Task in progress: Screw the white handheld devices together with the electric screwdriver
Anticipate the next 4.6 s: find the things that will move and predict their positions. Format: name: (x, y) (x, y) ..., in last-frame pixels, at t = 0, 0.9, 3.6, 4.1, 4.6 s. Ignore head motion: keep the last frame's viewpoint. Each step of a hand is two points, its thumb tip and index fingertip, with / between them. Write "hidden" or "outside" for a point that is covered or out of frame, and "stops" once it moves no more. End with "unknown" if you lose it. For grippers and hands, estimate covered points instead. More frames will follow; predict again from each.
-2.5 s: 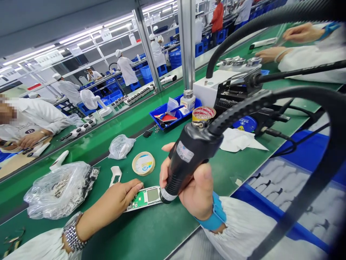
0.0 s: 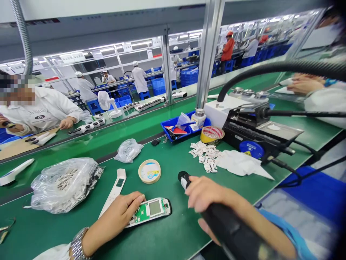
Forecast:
black electric screwdriver: (224, 224) (200, 191) stops
white handheld device with circuit board and screen: (145, 212) (131, 215) hidden hidden (64, 247)
black sensor cap: (170, 207) hidden hidden hidden (163, 206)
small clear zip bag of parts: hidden hidden (176, 126) (173, 126) (179, 152)
right hand: (200, 223)/(198, 215) (166, 208)/(167, 213) (180, 130)/(183, 130) (177, 129)/(179, 128) (183, 145)/(184, 152)

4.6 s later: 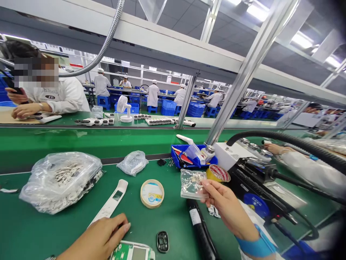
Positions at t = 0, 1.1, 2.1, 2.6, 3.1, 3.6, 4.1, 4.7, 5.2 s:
small clear zip bag of parts: (193, 184) outside (136, 257) outside outside outside outside (128, 209) (127, 209)
left hand: (129, 223)/(125, 235) outside/(154, 229) (135, 235)/(137, 244) (138, 247)/(140, 251) (138, 246)/(142, 255) outside (140, 248)/(148, 251) (123, 205)/(128, 204) (123, 204)/(128, 203)
right hand: (201, 179)/(197, 186) (161, 248)/(159, 220) outside outside outside/(165, 258) outside/(143, 257) outside/(154, 254) (163, 247)/(160, 238) outside/(163, 240)

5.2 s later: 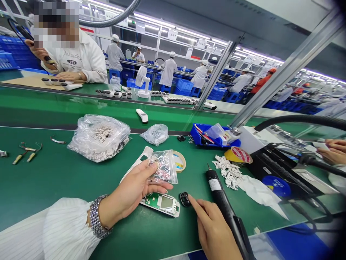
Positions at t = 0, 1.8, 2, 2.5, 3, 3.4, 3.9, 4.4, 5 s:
white handheld device with circuit board and screen: (156, 201) (156, 201) (156, 201) (161, 202) (167, 198) (170, 197) (169, 197) (168, 201) (159, 209)
black sensor cap: (185, 199) (189, 197) (189, 197) (189, 197) (194, 208) (196, 206) (199, 206) (204, 212) (185, 216)
small clear zip bag of parts: (163, 168) (215, 132) (214, 132) (218, 131) stops
left hand: (160, 163)/(163, 163) (173, 175)/(172, 183) (172, 174)/(173, 182) (168, 224)/(173, 193) (176, 211)/(175, 195) (180, 207)/(181, 193) (178, 212)/(181, 194) (175, 219)/(179, 196) (167, 220)/(172, 205)
right hand: (201, 215)/(188, 196) (219, 132)/(221, 131) (218, 132)/(220, 129) (198, 214)/(189, 190) (192, 215)/(185, 200) (191, 215)/(189, 192) (192, 214)/(189, 195) (191, 219)/(190, 195) (173, 223)/(173, 205)

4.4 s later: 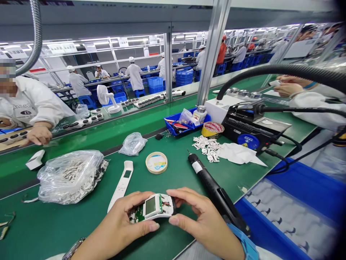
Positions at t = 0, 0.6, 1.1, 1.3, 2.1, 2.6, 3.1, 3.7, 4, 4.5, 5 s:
black electric screwdriver: (214, 188) (214, 188) (214, 188) (217, 195) (257, 212) (245, 207) (246, 208) (235, 210) (239, 221) hidden hidden
white handheld device with circuit board and screen: (147, 209) (148, 219) (151, 218) (151, 218) (152, 219) (151, 217) (152, 217) (152, 218) (151, 219) stops
black sensor cap: (174, 205) (170, 214) (170, 215) (171, 214) hidden hidden hidden hidden hidden hidden hidden
left hand: (157, 223)/(159, 198) (155, 227)/(159, 208) (156, 227)/(157, 205) (157, 228)/(157, 205) (156, 230)/(159, 206) (157, 230)/(159, 206) (157, 229)/(159, 210) (159, 230)/(157, 218) (159, 231)/(156, 223) (157, 233)/(158, 221) (157, 233)/(155, 220)
right hand: (170, 216)/(166, 193) (166, 225)/(162, 207) (219, 181)/(201, 175) (215, 184)/(199, 188) (266, 208)/(202, 178) (253, 207)/(196, 179) (256, 212)/(194, 182) (242, 217)/(192, 210) (253, 243)/(197, 225) unknown

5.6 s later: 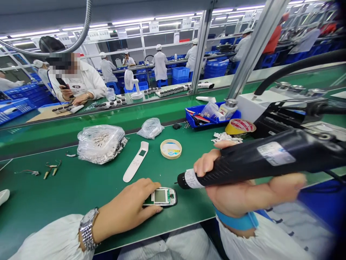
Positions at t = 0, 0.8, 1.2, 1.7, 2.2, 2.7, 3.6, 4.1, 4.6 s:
black electric screwdriver: (251, 160) (219, 145) (231, 149) (250, 152) (230, 161) (226, 159) (220, 162) (230, 168) (215, 183)
white handheld device with circuit board and screen: (154, 197) (151, 198) (151, 198) (149, 197) (156, 196) (156, 195) (157, 194) (155, 195) (151, 207)
black sensor cap: (176, 196) (175, 198) (175, 198) (177, 201) (179, 204) (180, 204) (181, 204) (180, 205) (171, 191)
left hand: (160, 206)/(165, 190) (159, 178)/(162, 178) (160, 179)/(162, 180) (154, 209)/(156, 186) (155, 204)/(163, 186) (155, 203)/(165, 184) (157, 202)/(168, 186) (156, 204)/(163, 186) (145, 213)/(150, 198)
right hand: (300, 165)/(221, 143) (268, 142)/(197, 134) (310, 150)/(205, 133) (308, 164)/(203, 143) (259, 172)/(199, 156) (253, 172)/(203, 171) (247, 171)/(199, 175) (264, 179)/(203, 166) (221, 186)/(205, 186)

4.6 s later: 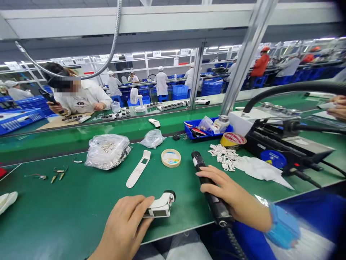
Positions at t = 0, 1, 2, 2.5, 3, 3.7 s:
white handheld device with circuit board and screen: (152, 209) (152, 218) (153, 215) (164, 219) (163, 212) (159, 211)
black sensor cap: (170, 194) (174, 205) (175, 203) (180, 202) (177, 199) (173, 199)
left hand: (147, 214)/(152, 200) (144, 222)/(159, 215) (148, 212)/(157, 202) (155, 223)/(164, 209) (154, 213)/(161, 206) (149, 213)/(155, 210)
right hand: (215, 191)/(201, 191) (179, 203)/(168, 201) (179, 205)/(169, 198) (170, 216)/(169, 199) (168, 212)/(170, 195) (167, 210)/(168, 193)

